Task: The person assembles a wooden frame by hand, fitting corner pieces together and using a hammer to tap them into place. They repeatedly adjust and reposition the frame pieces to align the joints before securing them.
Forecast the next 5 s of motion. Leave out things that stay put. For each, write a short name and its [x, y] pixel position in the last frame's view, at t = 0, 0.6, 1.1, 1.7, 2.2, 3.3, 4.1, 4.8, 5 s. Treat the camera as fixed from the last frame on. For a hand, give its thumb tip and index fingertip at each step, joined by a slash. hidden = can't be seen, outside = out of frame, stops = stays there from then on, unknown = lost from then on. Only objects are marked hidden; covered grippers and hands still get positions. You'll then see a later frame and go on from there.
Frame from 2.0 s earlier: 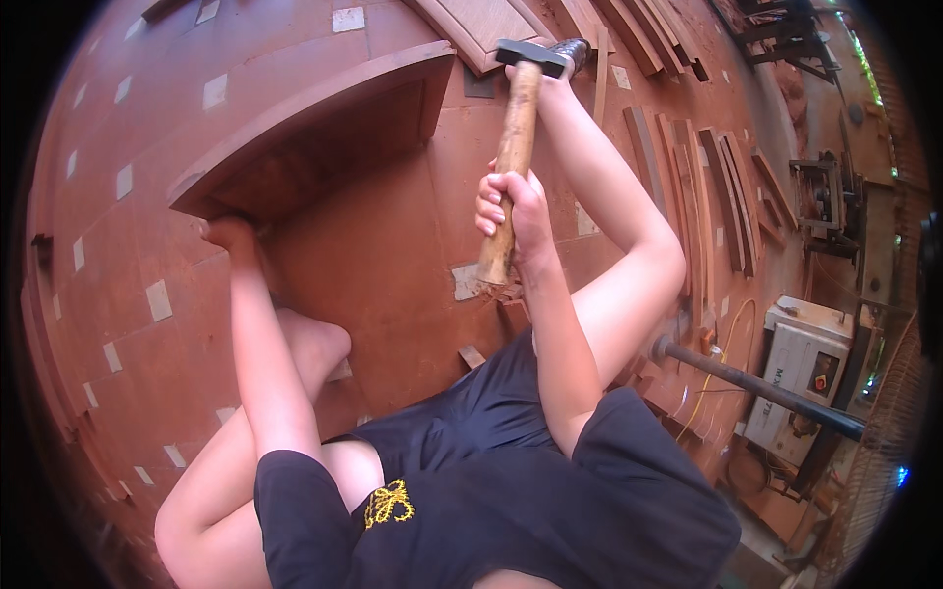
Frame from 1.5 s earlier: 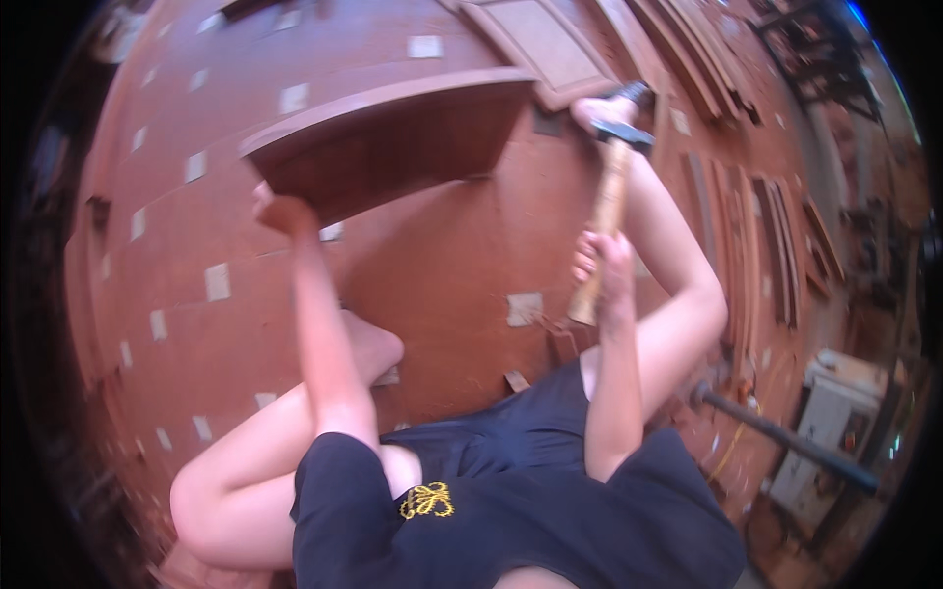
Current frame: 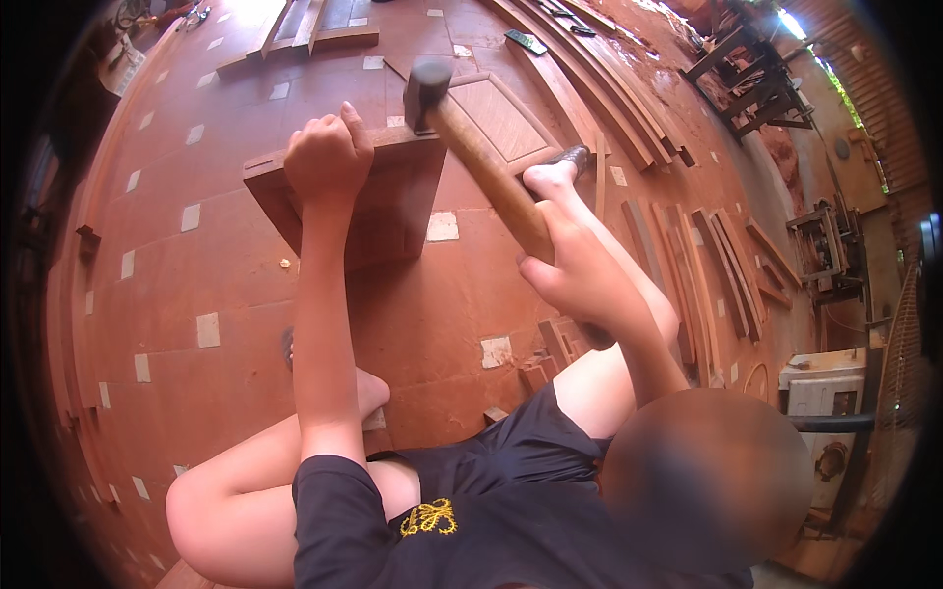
dark wooden framed door panel: [368, 199] [365, 201] [359, 218] [348, 189] [335, 183] [337, 194] stops
hammer with wooden handle: [497, 184] [560, 158] [527, 143] [499, 222] [502, 199] stops
left hand: [345, 107]/[341, 141] [354, 104]/[345, 129] [360, 181]/[342, 149] [352, 146]/[330, 126] [335, 121]/[311, 110] [345, 142]/[317, 123] stops
right hand: [530, 259]/[535, 220] [572, 238]/[573, 207] [564, 162]/[552, 154] [530, 229]/[536, 221] [528, 190]/[533, 180] [501, 179]/[514, 169] [501, 179]/[515, 170] [510, 173]/[530, 171] [511, 173]/[534, 172]

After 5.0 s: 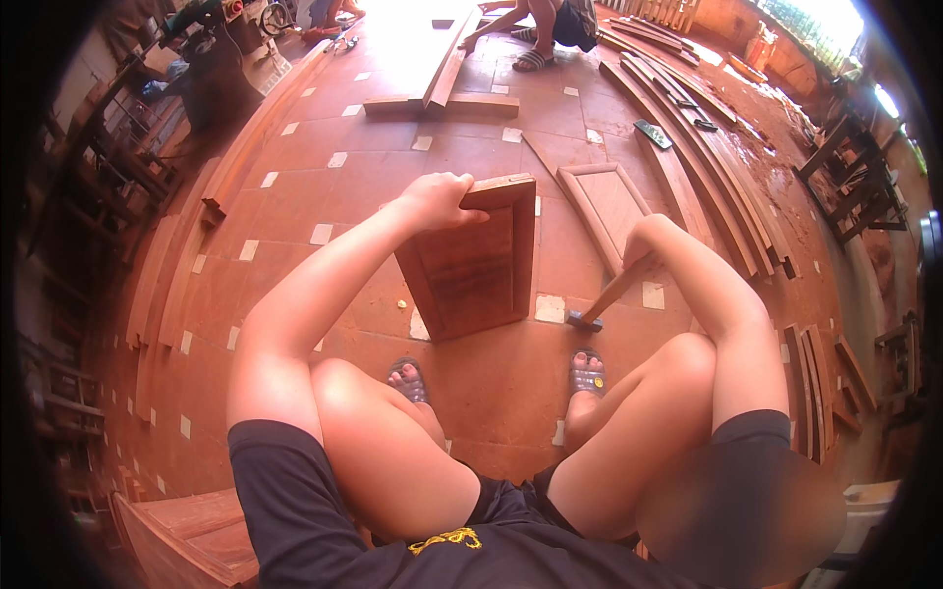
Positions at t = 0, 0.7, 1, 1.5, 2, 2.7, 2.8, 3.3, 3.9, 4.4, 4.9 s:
left hand: [484, 219]/[459, 194] [482, 218]/[459, 193] [482, 218]/[459, 193] [481, 218]/[458, 195] [480, 218]/[457, 195] [481, 219]/[457, 196] [484, 217]/[459, 195] [484, 217]/[460, 192] [480, 218]/[457, 194] [479, 219]/[455, 195] [492, 238]/[470, 206]
right hand: [623, 273]/[644, 276] [626, 279]/[649, 272] [632, 280]/[653, 271] [633, 286]/[651, 275] [629, 283]/[651, 275] [630, 283]/[652, 275] [633, 282]/[655, 274] [634, 282]/[654, 275] [632, 283]/[652, 276] [641, 290]/[649, 279] [640, 306]/[641, 300]

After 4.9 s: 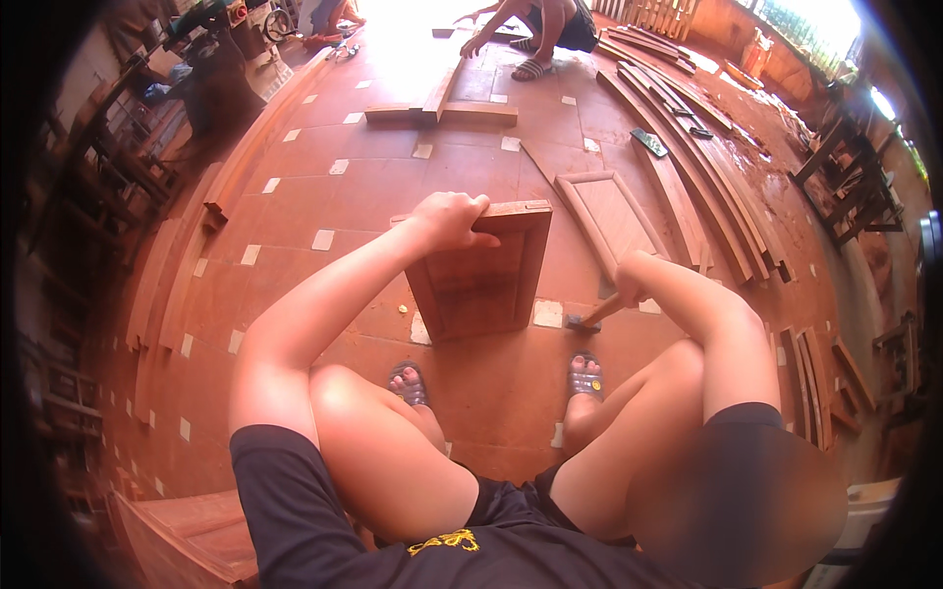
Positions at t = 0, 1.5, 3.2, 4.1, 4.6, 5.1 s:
dark wooden framed door panel: [474, 275] [489, 299] [440, 282] [444, 274] [465, 277] [474, 286]
hammer with wooden handle: [609, 306] hidden [620, 257] [607, 321] [608, 319] [630, 349]
left hand: [495, 244]/[474, 213] [507, 275]/[484, 240] [440, 236]/[418, 220] [415, 218]/[401, 221] [465, 231]/[434, 226] [488, 256]/[460, 230]
right hand: [638, 310]/[640, 305] [619, 167]/[625, 165] [539, 173]/[534, 164] [579, 275]/[592, 273] [584, 324]/[596, 324] [614, 338]/[619, 338]

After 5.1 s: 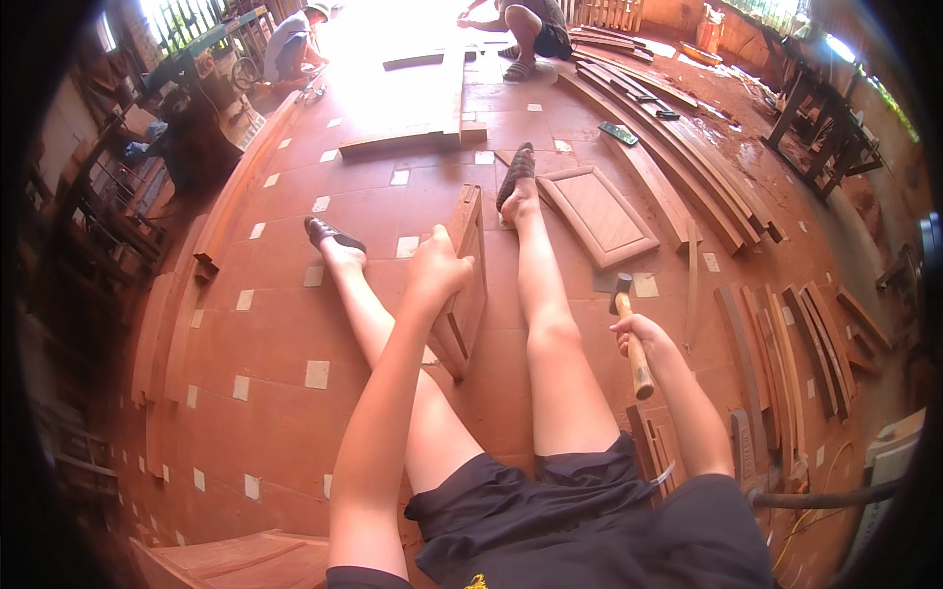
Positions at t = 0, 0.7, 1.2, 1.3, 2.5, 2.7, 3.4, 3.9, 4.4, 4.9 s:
dark wooden framed door panel: [461, 292] [458, 277] [458, 279] [456, 280] [431, 346] [435, 349] [470, 355] [465, 352] [448, 346] [445, 343]
hammer with wooden handle: [632, 333] [501, 355] [510, 343] [510, 345] [582, 330] [569, 336] [532, 355] [513, 373] [565, 347] [555, 353]
left hand: [469, 259]/[438, 240] [449, 228]/[436, 240] [446, 228]/[434, 233] [447, 229]/[432, 234] [356, 344]/[359, 349] [368, 351]/[368, 356] [406, 374]/[381, 357] [375, 364]/[366, 347] [346, 345]/[357, 361] [348, 336]/[364, 352]
right hand: [614, 324]/[619, 324] [503, 354]/[496, 351] [508, 362]/[499, 352] [507, 363]/[499, 351] [587, 328]/[581, 325] [569, 336]/[562, 333] [553, 338]/[522, 393] [498, 382]/[512, 393] [559, 344]/[557, 342] [555, 342]/[550, 342]

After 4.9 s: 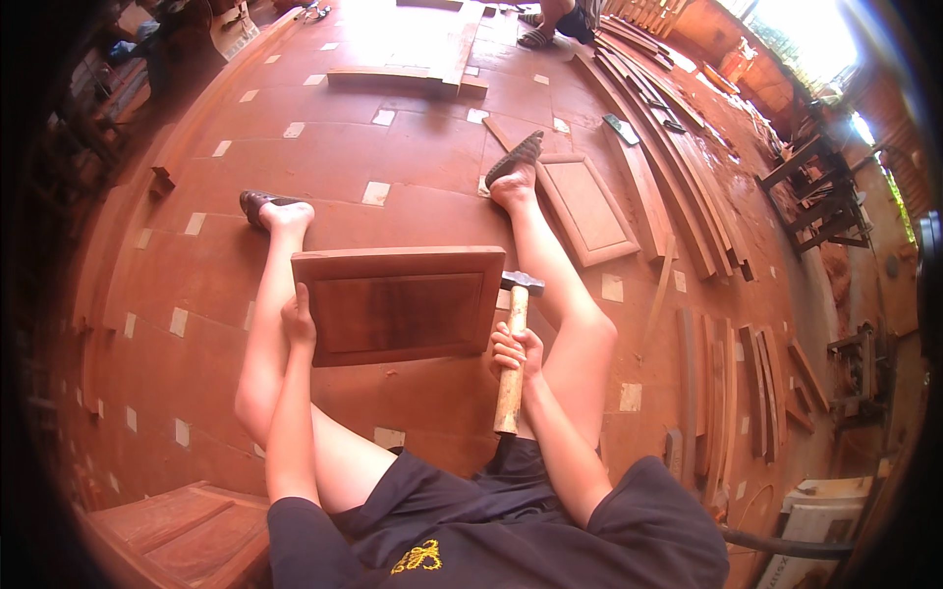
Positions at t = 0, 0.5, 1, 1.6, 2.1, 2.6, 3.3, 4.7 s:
left hand: [299, 284]/[312, 302] [302, 276]/[313, 299] [307, 274]/[315, 304] [316, 276]/[314, 306] stops

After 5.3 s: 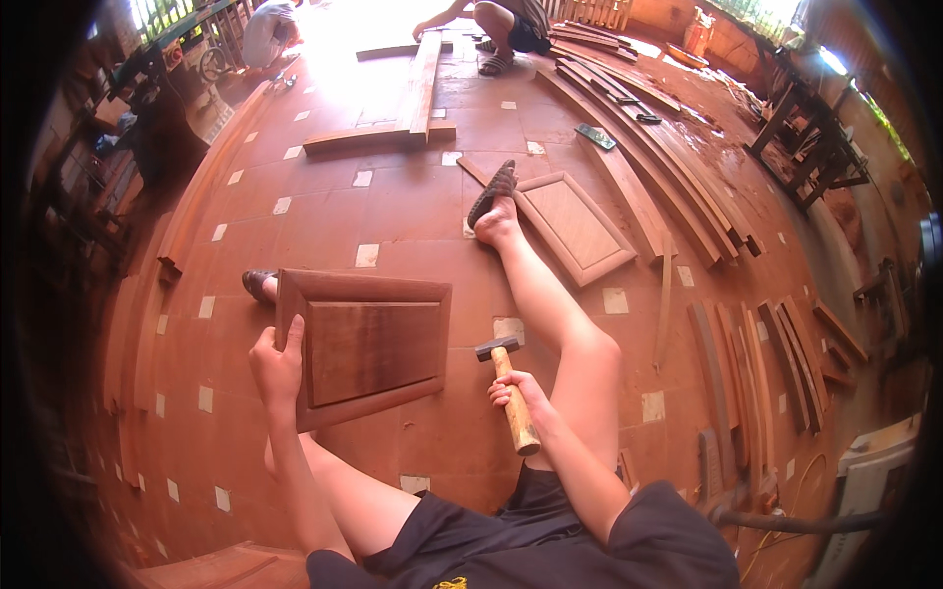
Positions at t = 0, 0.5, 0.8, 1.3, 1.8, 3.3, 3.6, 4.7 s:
dark wooden framed door panel: [368, 350] [355, 326] [353, 327] [348, 332] [347, 328] [343, 331] [341, 326] [370, 331]
hammer with wooden handle: [510, 389] [522, 385] [524, 369] [434, 329] [426, 325] [485, 344] [577, 333] [627, 348]
left hand: [297, 320]/[291, 342] [352, 298]/[318, 287] [367, 292]/[323, 293] [373, 292]/[334, 296] [372, 289]/[333, 291] [380, 302]/[338, 291] [377, 293]/[332, 289] [351, 291]/[311, 289]
right hand: [499, 378]/[502, 380] [510, 381]/[511, 380] [511, 390]/[509, 372] [423, 358]/[422, 332] [418, 354]/[415, 329] [492, 361]/[482, 340] [579, 322]/[559, 311] [623, 370]/[637, 361]

